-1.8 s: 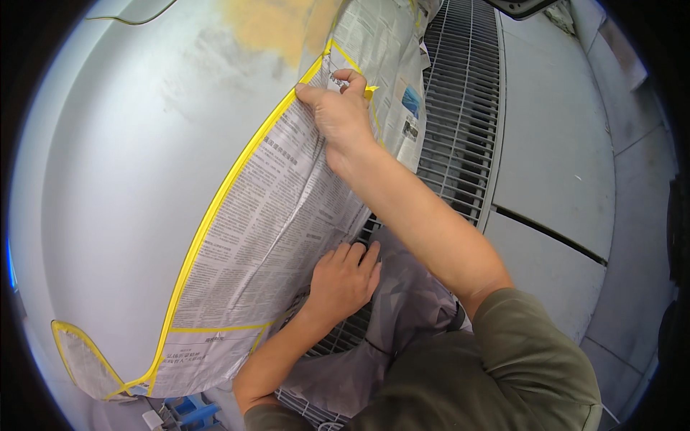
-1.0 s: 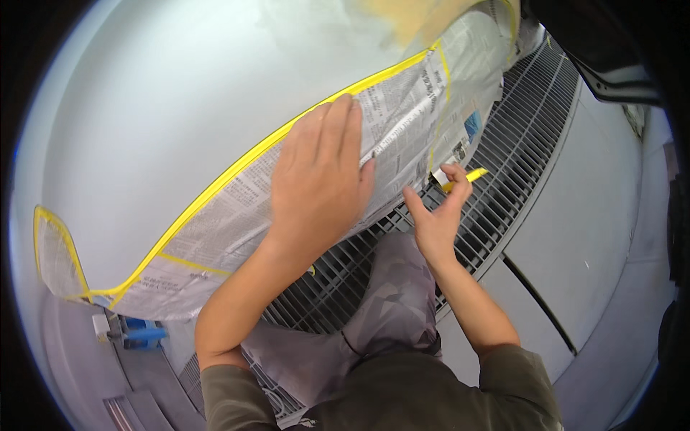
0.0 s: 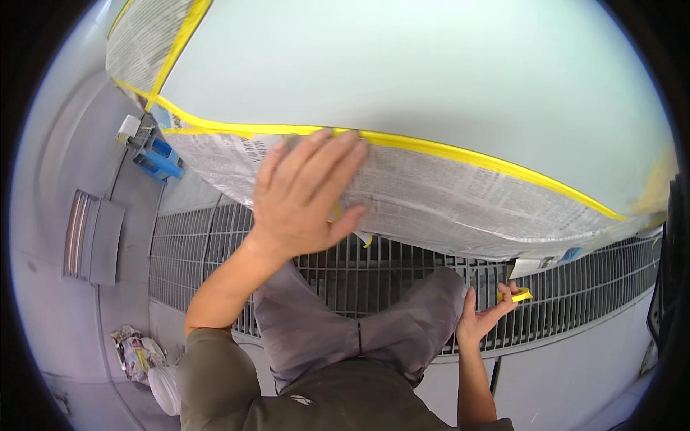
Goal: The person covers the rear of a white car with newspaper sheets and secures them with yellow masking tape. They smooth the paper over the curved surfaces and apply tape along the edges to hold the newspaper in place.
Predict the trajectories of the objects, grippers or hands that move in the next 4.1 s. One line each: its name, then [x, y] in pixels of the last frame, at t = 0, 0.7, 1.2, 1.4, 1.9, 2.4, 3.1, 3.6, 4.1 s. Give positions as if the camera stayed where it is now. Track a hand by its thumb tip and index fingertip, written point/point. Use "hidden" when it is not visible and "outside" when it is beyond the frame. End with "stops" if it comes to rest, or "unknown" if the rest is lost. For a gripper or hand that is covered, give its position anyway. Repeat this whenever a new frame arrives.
yellow masking tape roll: [515, 296] [489, 289] [466, 293] [454, 292] [458, 302] [459, 300] [450, 292] [400, 295] [369, 338]
left hand: [359, 201]/[361, 146] [248, 170]/[220, 123] [269, 158]/[201, 120] [371, 208]/[331, 146] [525, 245]/[562, 198] [486, 224]/[517, 177] [311, 193]/[269, 137] [262, 194]/[254, 140] [183, 113]/[186, 102]
right hand: [473, 291]/[500, 283] [445, 296]/[469, 282] [425, 309]/[441, 292] [415, 309]/[428, 293] [418, 311]/[436, 299] [420, 311]/[434, 297] [417, 316]/[423, 298] [379, 337]/[377, 309] [356, 400]/[346, 359]

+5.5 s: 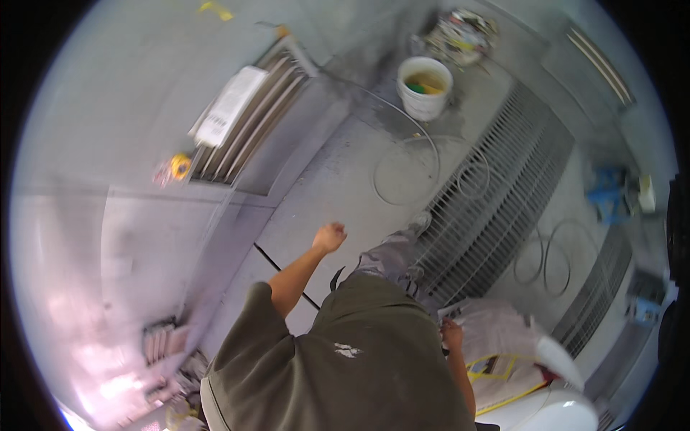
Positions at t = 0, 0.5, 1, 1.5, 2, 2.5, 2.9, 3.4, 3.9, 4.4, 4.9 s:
yellow masking tape roll: hidden hidden hidden hidden hidden hidden [226, 126] [263, 149] [295, 169] [269, 168] [237, 167]
large newspaper sheet: [230, 106] [230, 106] [269, 115] [272, 135] [298, 122] [294, 120] [245, 143] [297, 194] [384, 292] [388, 324] [405, 260]
left hand: [345, 232]/[342, 226] [242, 162]/[225, 141] [242, 158]/[241, 143] [231, 184]/[230, 181] [251, 197]/[234, 193] [282, 176]/[278, 178] [288, 170]/[220, 189] [328, 288]/[331, 286] [461, 382]/[450, 372] [466, 407]/[451, 405] [478, 393]/[470, 392]
right hand: [442, 323]/[441, 317] [420, 250]/[422, 249] [283, 127]/[286, 127] [290, 106]/[306, 116] [311, 78]/[313, 75] [269, 82]/[281, 93] [255, 120]/[250, 112] [300, 160]/[280, 162] [317, 172]/[314, 176] [375, 200]/[372, 210] [249, 172]/[260, 179]

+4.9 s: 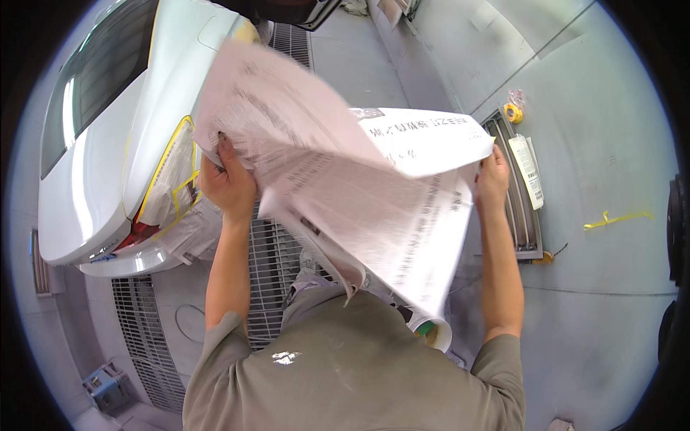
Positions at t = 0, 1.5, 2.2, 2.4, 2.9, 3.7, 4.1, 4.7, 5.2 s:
yellow masking tape roll: [493, 140] hidden [460, 37] [410, 63] [378, 175] [480, 212] [545, 272] [508, 350] [466, 407]
large newspaper sheet: [350, 183] [339, 176] [307, 127] [293, 163] [311, 219] [393, 245] [319, 198] [496, 144] [510, 194]
narrow newspaper strip: hidden hidden hidden hidden hidden hidden [478, 262] [474, 328] [448, 357]
left hand: [226, 139]/[229, 137] [235, 189]/[231, 192] [125, 154]/[130, 155] [141, 167]/[123, 165] [359, 214]/[355, 207] [340, 233]/[338, 227] [260, 111]/[255, 108] [535, 80]/[529, 78] [530, 210]/[541, 213]
right hand: [484, 144]/[475, 146] [445, 156]/[442, 154] [439, 58]/[443, 55] [396, 84]/[406, 89] [379, 209]/[384, 200] [473, 226]/[479, 220] [536, 275]/[537, 278] [496, 392]/[495, 397] [462, 402]/[459, 407]

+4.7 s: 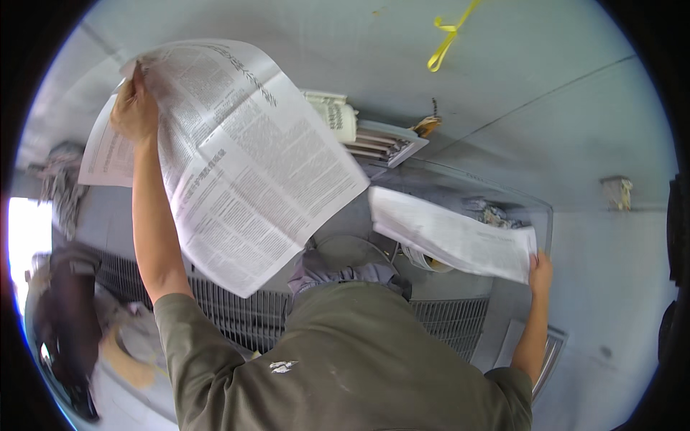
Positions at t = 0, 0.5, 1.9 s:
yellow masking tape roll: [502, 256] [521, 303] [556, 245]
large newspaper sheet: [237, 162] [318, 159] [356, 145]
narrow newspaper strip: [455, 235] [465, 291] [526, 275]
left hand: [144, 68]/[144, 72] [353, 126]/[366, 109] [376, 120]/[386, 101]
right hand: [532, 257]/[535, 259] [513, 306]/[516, 309] [533, 261]/[544, 259]

